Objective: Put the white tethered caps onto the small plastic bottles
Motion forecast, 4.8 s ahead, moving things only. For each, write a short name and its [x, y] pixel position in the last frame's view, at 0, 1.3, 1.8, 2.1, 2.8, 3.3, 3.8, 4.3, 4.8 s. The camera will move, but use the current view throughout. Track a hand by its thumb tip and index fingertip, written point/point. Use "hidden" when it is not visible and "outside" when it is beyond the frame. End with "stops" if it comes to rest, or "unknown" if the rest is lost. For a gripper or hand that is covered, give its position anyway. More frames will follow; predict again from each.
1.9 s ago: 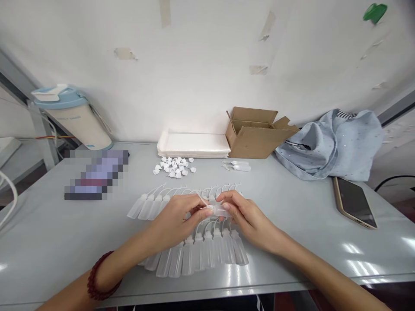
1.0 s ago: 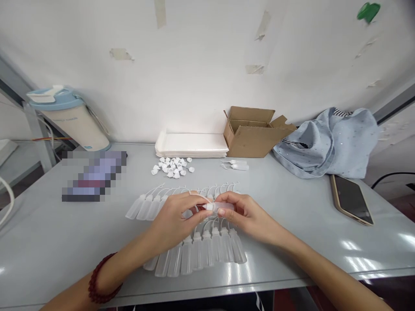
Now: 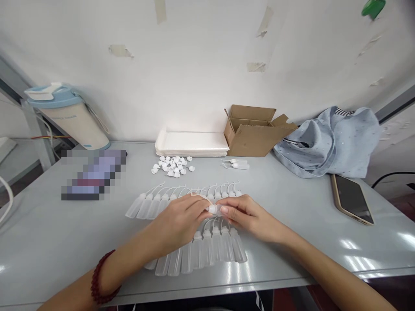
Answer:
small translucent plastic bottle: [220, 210] [223, 211] [221, 211] [225, 213] [243, 170] [243, 172] [243, 170] stops
left hand: [208, 211]/[212, 213] [211, 216]/[212, 216] [212, 216]/[213, 220] [212, 221]/[217, 218] [182, 182]/[185, 181] [175, 178]/[183, 180] stops
right hand: [219, 207]/[218, 223] [220, 208]/[215, 217] [221, 209]/[217, 213] [222, 205]/[224, 217] [243, 168]/[241, 172] [241, 173]/[240, 171] [239, 170]/[242, 169] [240, 170]/[244, 173] [241, 175]/[243, 178]

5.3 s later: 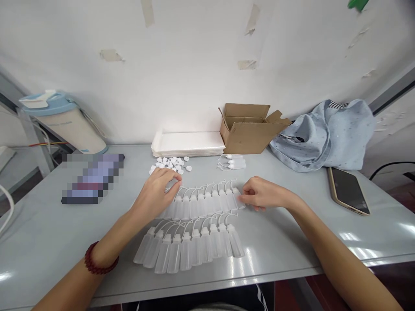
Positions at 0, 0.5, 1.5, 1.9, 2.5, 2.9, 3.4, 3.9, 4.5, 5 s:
small translucent plastic bottle: [239, 200] [238, 193] [216, 209] [216, 209] [215, 207] [215, 208] [215, 208] [215, 211] [214, 203] [214, 202]
small white cap: [178, 180] [178, 181] [201, 202] [202, 204] [202, 202] [202, 205] [204, 204] [203, 206] [202, 201] [203, 202]
left hand: [180, 181]/[180, 184] [181, 183]/[179, 187] [203, 202]/[209, 203] [206, 203]/[211, 202] [203, 204]/[206, 201] [206, 203]/[206, 207] [202, 206]/[213, 204] [208, 206]/[210, 210] [205, 203]/[210, 201] [202, 204]/[208, 202]
right hand: [243, 200]/[256, 205] [241, 196]/[252, 201] [219, 210]/[216, 218] [217, 206]/[213, 216] [218, 203]/[217, 217] [214, 216]/[210, 214] [215, 204]/[218, 219] [214, 205]/[218, 221] [216, 197]/[225, 218] [216, 196]/[228, 214]

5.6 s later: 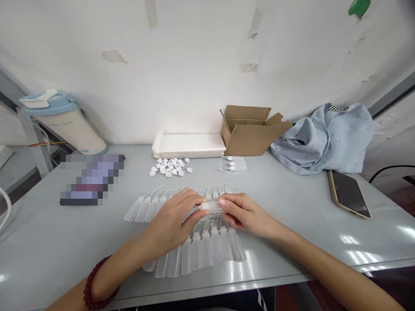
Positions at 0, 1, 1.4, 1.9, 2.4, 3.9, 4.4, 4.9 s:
small translucent plastic bottle: [216, 206] [218, 207] [219, 208] [217, 213] [216, 211] [239, 158] stops
small white cap: [205, 206] [208, 206] [206, 208] [206, 213] [207, 211] [233, 158] stops
left hand: [205, 209]/[209, 211] [208, 210]/[213, 210] [208, 209]/[208, 216] [211, 218]/[199, 231] [207, 214]/[209, 215] [175, 180]/[183, 178] [174, 179]/[182, 179] [184, 178]/[182, 173]
right hand: [218, 200]/[232, 218] [221, 202]/[229, 218] [219, 208]/[215, 215] [218, 209]/[225, 226] [216, 203]/[224, 223] [250, 160]/[246, 156] [232, 193]/[239, 201] [235, 198]/[244, 205]

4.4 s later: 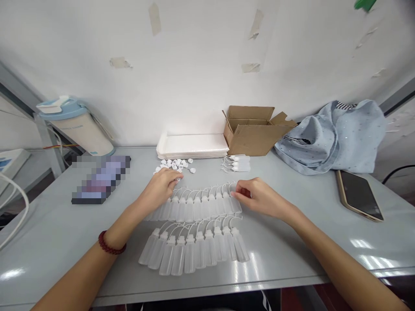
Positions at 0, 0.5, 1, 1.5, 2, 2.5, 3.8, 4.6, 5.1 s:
small translucent plastic bottle: [236, 203] [235, 201] [237, 192] [226, 207] [220, 209] [220, 206] [224, 207] stops
small white cap: [178, 179] [184, 176] [200, 192] [206, 199] [209, 205] [209, 204] [210, 205] [211, 207] [213, 209]
left hand: [178, 179]/[185, 180] [187, 178]/[185, 173] [204, 196]/[204, 192] [209, 201]/[212, 198] [210, 206]/[218, 204] [211, 205]/[214, 208] [215, 206]/[215, 212] [216, 208]/[211, 223] [213, 214]/[217, 211]
right hand: [235, 193]/[242, 201] [238, 199]/[247, 206] [237, 192]/[242, 196] [223, 206]/[227, 208] [219, 207]/[217, 213] [219, 197]/[221, 214] [214, 214]/[219, 209] [218, 208]/[219, 208] [219, 204]/[221, 213]

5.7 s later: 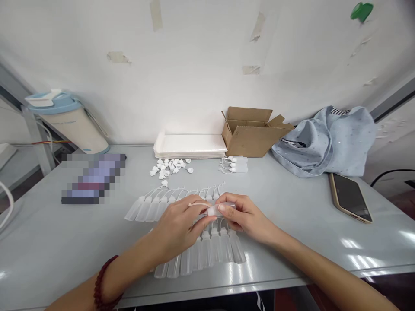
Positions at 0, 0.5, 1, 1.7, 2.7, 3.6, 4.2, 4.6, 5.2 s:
small translucent plastic bottle: [222, 209] [222, 210] [221, 213] [221, 215] [242, 175] [246, 174] stops
small white cap: [211, 211] [210, 213] [212, 214] [212, 217] [236, 174] stops
left hand: [211, 215]/[211, 214] [214, 217]/[203, 230] [209, 217]/[203, 225] [214, 221]/[200, 233] [174, 178]/[177, 180] [165, 183]/[167, 184] [164, 183]/[166, 185] [165, 182]/[167, 184] [169, 182]/[170, 182]
right hand: [217, 206]/[218, 216] [215, 212]/[214, 215] [217, 205]/[225, 220] [216, 210]/[221, 223] [237, 173]/[235, 177] [246, 176]/[242, 172] [223, 206]/[221, 191] [226, 222]/[219, 193] [225, 215]/[222, 196]

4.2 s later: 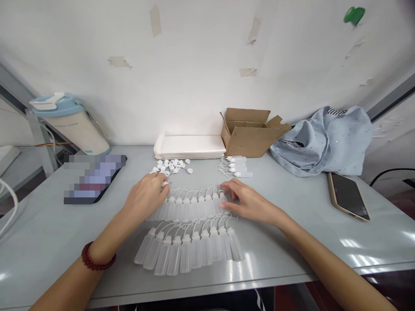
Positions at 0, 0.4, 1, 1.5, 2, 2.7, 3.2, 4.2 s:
small translucent plastic bottle: [224, 203] [225, 204] [225, 202] [226, 195] [214, 204] [220, 205] [219, 199] [215, 208]
small white cap: [165, 183] [166, 182] [169, 181] [174, 181] [203, 200] [209, 207] [202, 199] [205, 203]
left hand: [164, 183]/[165, 185] [165, 182]/[166, 185] [168, 182]/[170, 182] [176, 183]/[177, 182] [205, 195]/[208, 201] [211, 204]/[214, 209] [204, 195]/[206, 201] [209, 202]/[211, 205]
right hand: [221, 205]/[220, 191] [224, 221]/[218, 193] [224, 214]/[221, 196] [224, 207]/[220, 184] [214, 222]/[206, 185] [215, 209]/[207, 195] [218, 201]/[212, 196] [215, 206]/[209, 201]

